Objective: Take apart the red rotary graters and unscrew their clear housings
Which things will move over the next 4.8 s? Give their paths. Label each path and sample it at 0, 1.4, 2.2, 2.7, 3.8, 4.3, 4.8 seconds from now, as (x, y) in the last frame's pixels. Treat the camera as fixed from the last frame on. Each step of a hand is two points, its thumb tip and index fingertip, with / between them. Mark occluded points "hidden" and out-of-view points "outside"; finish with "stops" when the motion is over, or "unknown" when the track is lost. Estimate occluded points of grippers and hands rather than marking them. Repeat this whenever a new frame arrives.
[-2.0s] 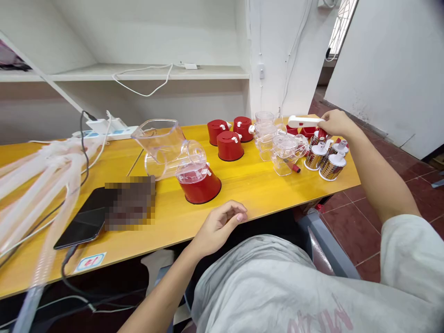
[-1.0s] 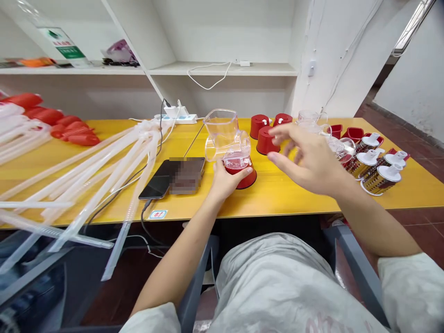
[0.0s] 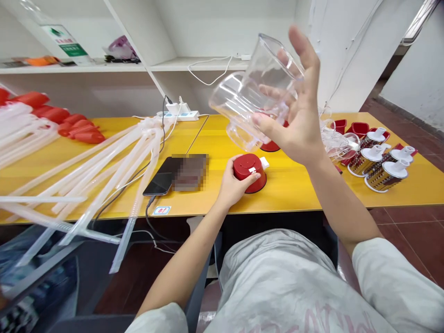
clear plastic grater housing: (255, 95) outside (277, 179) (287, 170) (266, 164) (256, 165) (254, 166)
red grater base: (250, 173) (231, 138) stops
left hand: (259, 176)/(244, 160) (271, 180)/(261, 165) (261, 177)/(272, 176) (272, 186)/(275, 176) (274, 186)/(240, 161) (262, 180)/(236, 155) (260, 183)/(239, 154)
right hand: (252, 120)/(288, 28) outside (291, 212)/(269, 174) (290, 179)/(289, 150) (286, 175)/(266, 156) (380, 142)/(360, 138) (328, 182)/(336, 175)

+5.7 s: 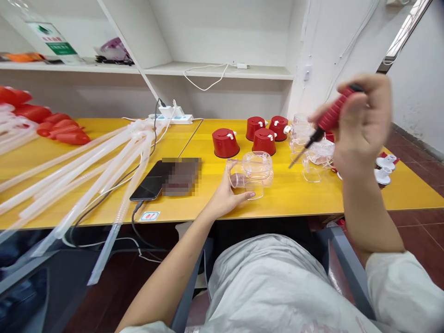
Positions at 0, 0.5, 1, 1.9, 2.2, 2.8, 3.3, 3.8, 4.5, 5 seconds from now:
red and black screwdriver: (327, 122) (258, 120) (263, 119) (263, 122) stops
right hand: (353, 95)/(337, 95) (237, 109)/(255, 97) (249, 118)/(262, 98) (239, 112)/(252, 105) (248, 114)/(248, 105) (247, 118)/(245, 107) (251, 124)/(239, 99) (248, 122)/(244, 102) (247, 124)/(240, 102) (251, 121)/(247, 105)

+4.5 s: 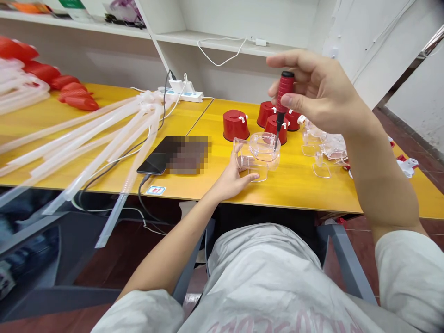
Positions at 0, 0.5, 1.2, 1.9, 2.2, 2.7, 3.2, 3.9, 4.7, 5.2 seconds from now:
red and black screwdriver: (282, 105) (285, 104) (284, 103) (285, 103) (285, 102) (286, 102) (297, 87) (268, 99) (258, 98) (261, 104)
right hand: (270, 104)/(265, 77) (274, 101)/(272, 82) (274, 102)/(272, 80) (271, 107)/(272, 74) (270, 110)/(275, 79) (280, 109)/(275, 67) (288, 94)/(287, 44) (260, 102)/(248, 55) (245, 99)/(247, 84) (249, 93)/(248, 94)

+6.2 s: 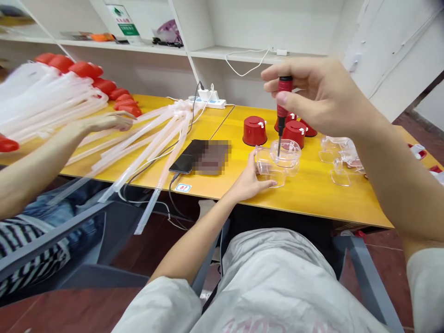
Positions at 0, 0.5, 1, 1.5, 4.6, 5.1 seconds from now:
red and black screwdriver: (282, 110) (287, 110) (291, 106) (286, 108) (380, 168) (380, 168)
red plastic food pusher: hidden hidden hidden hidden (338, 131) (315, 135)
clear plastic grater housing: (343, 168) (343, 168) (343, 168) (343, 168) (343, 168) (315, 161)
right hand: (270, 105)/(259, 82) (271, 103)/(267, 84) (271, 104)/(266, 71) (265, 102)/(259, 81) (353, 125)/(350, 126) (322, 134)/(318, 134)

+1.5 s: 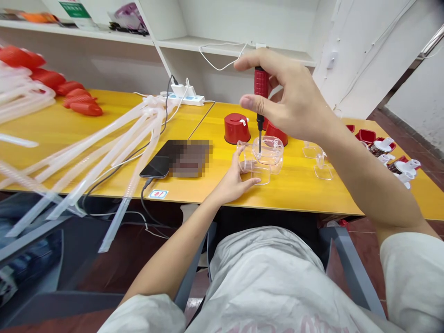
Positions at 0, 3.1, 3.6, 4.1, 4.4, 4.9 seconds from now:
clear plastic grater housing: (262, 159) (254, 161) (257, 160) (240, 156) (233, 163) (241, 163)
red and black screwdriver: (261, 104) (357, 162) (357, 162) hidden hidden hidden
red plastic food pusher: hidden (319, 128) (297, 132) (291, 143) (257, 128) (249, 141)
clear plastic grater housing: (324, 165) (324, 165) (298, 158) (283, 161) (283, 153) (283, 153)
left hand: (262, 180)/(244, 144) (262, 182)/(247, 145) (260, 180)/(248, 146) (248, 179)/(238, 149) (237, 187)/(235, 162) (245, 188)/(244, 163)
right hand: (239, 98)/(232, 75) (332, 122)/(330, 122) (304, 131)/(301, 131) (302, 136)/(297, 138) (265, 127)/(262, 123) (256, 124)/(265, 116)

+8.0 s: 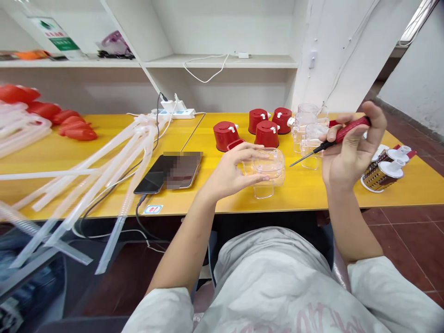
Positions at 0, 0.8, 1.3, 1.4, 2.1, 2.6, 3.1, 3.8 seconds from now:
clear plastic grater housing: (263, 170) (257, 169) (256, 168) stops
red and black screwdriver: (333, 140) (274, 86) (264, 106) (266, 107) (266, 109) (262, 107) stops
left hand: (273, 180)/(269, 158) (266, 178)/(262, 157) (264, 177)/(259, 156) (264, 176)/(258, 156) (263, 176)/(253, 146) (263, 176)/(254, 145) (264, 175)/(254, 145) (264, 174)/(255, 151)
right hand: (362, 122)/(361, 104) (259, 97)/(265, 59) (251, 119)/(255, 88) (252, 115)/(256, 89) (256, 115)/(246, 91) (259, 98)/(245, 77) (254, 100)/(248, 79) (254, 99)/(248, 77)

